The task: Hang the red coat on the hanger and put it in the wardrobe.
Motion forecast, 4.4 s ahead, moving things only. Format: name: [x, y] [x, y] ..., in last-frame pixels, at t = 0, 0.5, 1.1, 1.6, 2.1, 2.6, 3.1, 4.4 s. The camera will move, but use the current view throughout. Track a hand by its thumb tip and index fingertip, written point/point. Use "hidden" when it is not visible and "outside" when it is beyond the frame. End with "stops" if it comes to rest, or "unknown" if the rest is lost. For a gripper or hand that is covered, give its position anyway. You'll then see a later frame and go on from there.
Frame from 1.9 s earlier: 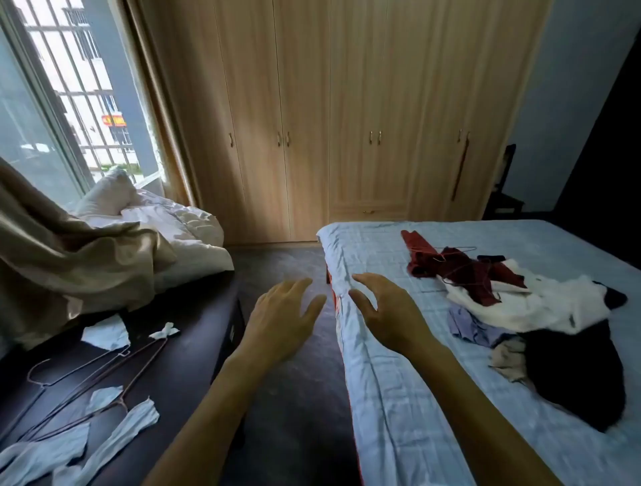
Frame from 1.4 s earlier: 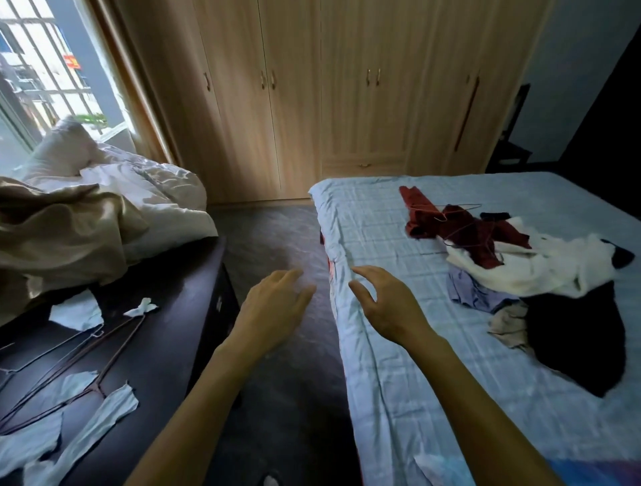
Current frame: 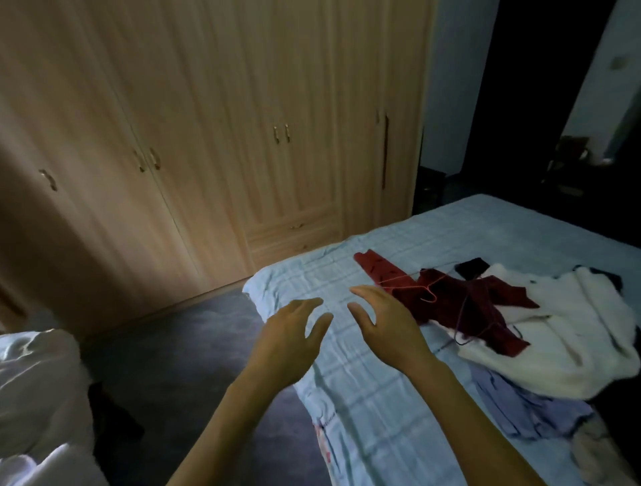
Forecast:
red coat: [456, 301] [456, 301] [456, 301] [456, 301] [456, 301] [456, 301] [456, 301] [433, 301]
red hanger: [413, 287] [413, 287] [413, 287] [413, 287] [413, 287] [416, 289] [425, 284] [462, 286]
left hand: [329, 312]/[323, 296] [353, 252]/[355, 246] [398, 235]/[404, 234] [428, 255]/[431, 258] [414, 275]/[411, 277] [418, 277]/[414, 286] [424, 261]/[427, 267] [430, 270]/[427, 270]
right hand: [351, 302]/[352, 287] [376, 259]/[379, 253] [407, 244]/[416, 245] [440, 264]/[447, 267] [421, 272]/[426, 273] [426, 291]/[428, 277] [432, 270]/[436, 261] [462, 271]/[465, 270]

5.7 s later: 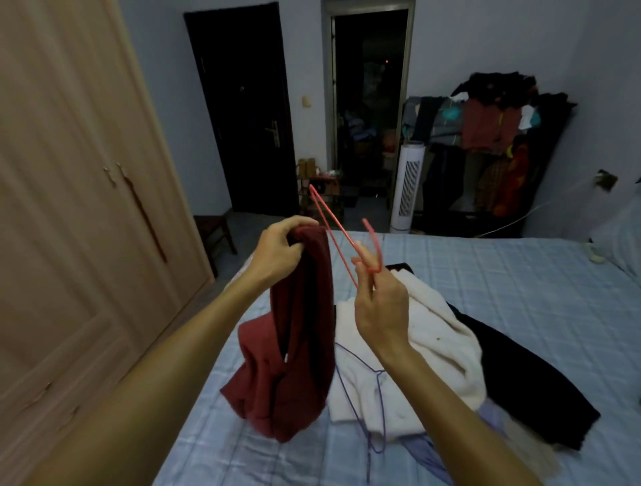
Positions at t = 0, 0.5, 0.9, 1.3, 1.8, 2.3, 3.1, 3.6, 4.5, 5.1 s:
red coat: [290, 346] [343, 416] [327, 420] [361, 403] [373, 412] [352, 416] [360, 420] [388, 421] [359, 431] [361, 409]
red hanger: [346, 246] [335, 263] [357, 249] [446, 241] [464, 314] [439, 379] [428, 371] [462, 342] [434, 330] [396, 329]
left hand: [298, 246]/[318, 226] [336, 301]/[335, 272] [336, 347]/[332, 325] [321, 362]/[318, 364] [351, 281]/[364, 285] [338, 276]/[349, 276] [360, 283]/[370, 284] [424, 329]/[421, 325] [371, 301]/[387, 288] [342, 297]/[356, 285]
right hand: [360, 262]/[355, 243] [338, 300]/[332, 278] [371, 282]/[363, 269] [464, 282]/[457, 263] [484, 333]/[478, 316] [460, 360]/[443, 356] [441, 358]/[423, 353] [439, 339]/[427, 330] [422, 403]/[410, 398] [384, 416]/[394, 402]

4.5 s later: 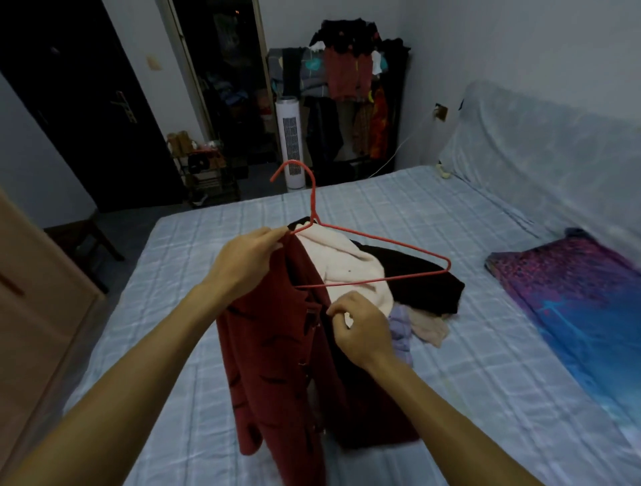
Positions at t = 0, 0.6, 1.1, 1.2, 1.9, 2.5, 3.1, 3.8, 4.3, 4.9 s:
red coat: [295, 356] [294, 339] [309, 307] [312, 300] [313, 294] [306, 298] [330, 285] [334, 274] [331, 287] [356, 275]
red hanger: [335, 251] [303, 258] [291, 248] [298, 240] [307, 182] [302, 176] [317, 159] [362, 146] [347, 173] [328, 152]
left hand: [276, 242]/[287, 226] [245, 244]/[256, 229] [223, 252]/[243, 228] [230, 247]/[249, 222] [253, 187]/[257, 171] [238, 186]/[248, 151] [181, 165]/[178, 136] [217, 176]/[224, 166] [237, 186]/[236, 155] [260, 157]/[264, 158]
right hand: [340, 310]/[330, 311] [317, 341]/[322, 327] [397, 207]/[402, 218] [391, 191]/[392, 196] [374, 196]/[368, 188] [356, 167]/[363, 170] [378, 152]/[379, 150] [432, 149]/[434, 143] [401, 175]/[400, 168] [370, 151]/[391, 162]

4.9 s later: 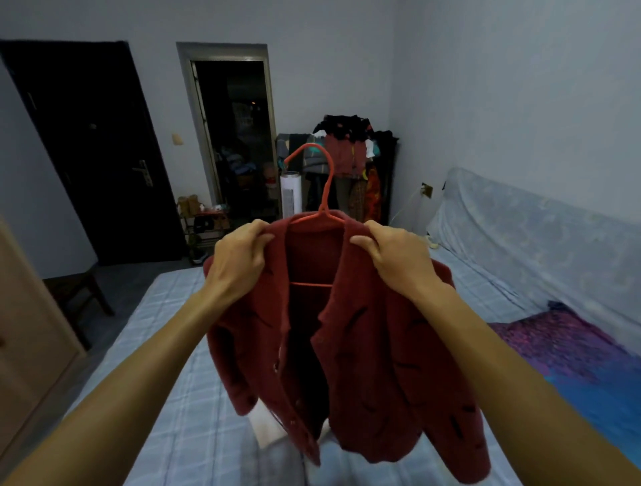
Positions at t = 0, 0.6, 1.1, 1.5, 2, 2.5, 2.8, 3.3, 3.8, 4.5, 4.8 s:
red coat: [340, 336] [275, 369] [111, 443] hidden hidden hidden hidden hidden hidden hidden hidden
red hanger: [320, 233] [233, 259] outside hidden hidden hidden hidden hidden hidden hidden hidden
left hand: [266, 233]/[269, 234] [191, 268]/[185, 253] outside unknown
right hand: [353, 234]/[370, 242] [284, 250]/[287, 252] [55, 291]/[74, 285] unknown

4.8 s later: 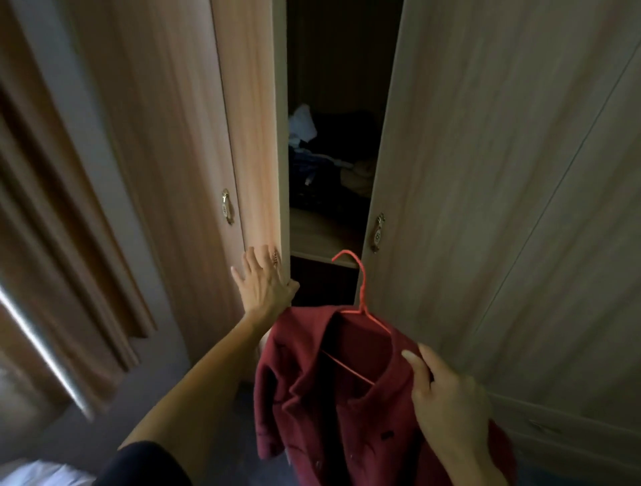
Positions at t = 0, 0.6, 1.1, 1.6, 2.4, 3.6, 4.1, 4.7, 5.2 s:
red coat: [356, 406] [251, 442] [230, 463] [333, 405] [389, 300] [384, 367] [437, 479] outside [420, 347]
red hanger: [359, 321] [226, 328] [207, 326] [351, 301] [403, 226] [413, 280] [489, 383] [553, 403] [432, 189]
wooden wardrobe door: [255, 170] [202, 195] [237, 252] stops
wooden wardrobe door: [476, 190] [476, 190] [476, 190] [476, 190] [462, 139] [476, 129] [562, 121] outside outside
left hand: [295, 284]/[265, 250] [158, 297]/[138, 266] [209, 295]/[212, 266] [333, 242]/[332, 224] [386, 198]/[368, 183] [405, 234]/[398, 208] unknown
right hand: [400, 359]/[409, 355] [304, 352]/[316, 349] [293, 354]/[310, 351] [398, 344]/[406, 351] [436, 257]/[436, 278] [463, 327]/[465, 352] [565, 457]/[559, 468] outside [516, 251]/[529, 254]

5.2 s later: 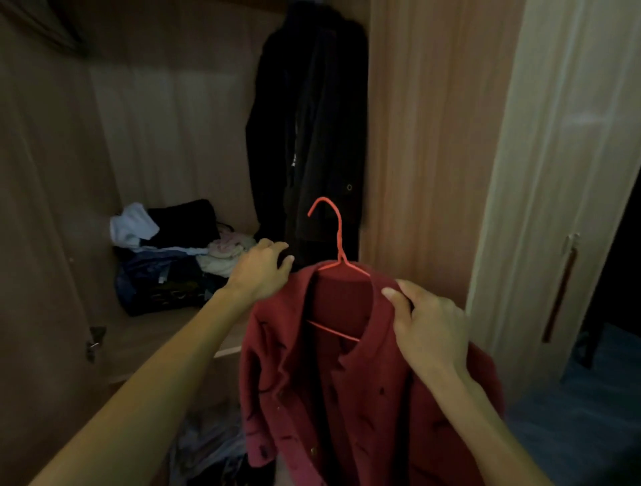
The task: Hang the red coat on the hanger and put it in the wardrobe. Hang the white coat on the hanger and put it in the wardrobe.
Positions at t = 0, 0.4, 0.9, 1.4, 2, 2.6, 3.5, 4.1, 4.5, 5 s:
red coat: [356, 386] [261, 305] [248, 179] [290, 117] [303, 85] [301, 97] [288, 114] [288, 114] [288, 114] hidden
red hanger: [340, 271] [220, 176] [180, 63] [248, 31] [262, 18] [253, 33] [261, 27] hidden hidden hidden
left hand: [291, 257]/[284, 245] [213, 186]/[211, 179] [181, 95]/[184, 91] [233, 27]/[241, 40] [251, 36]/[254, 38] [250, 54]/[252, 53] [227, 124]/[225, 119] [280, 244]/[287, 240] [450, 384]/[453, 376] unknown
right hand: [388, 289]/[393, 287] [289, 192]/[300, 202] [247, 73]/[258, 79] [283, 16]/[291, 20] outside/[298, 4] [286, 25]/[287, 29] [233, 116]/[235, 116] [296, 246]/[303, 242] [474, 401]/[481, 395] unknown

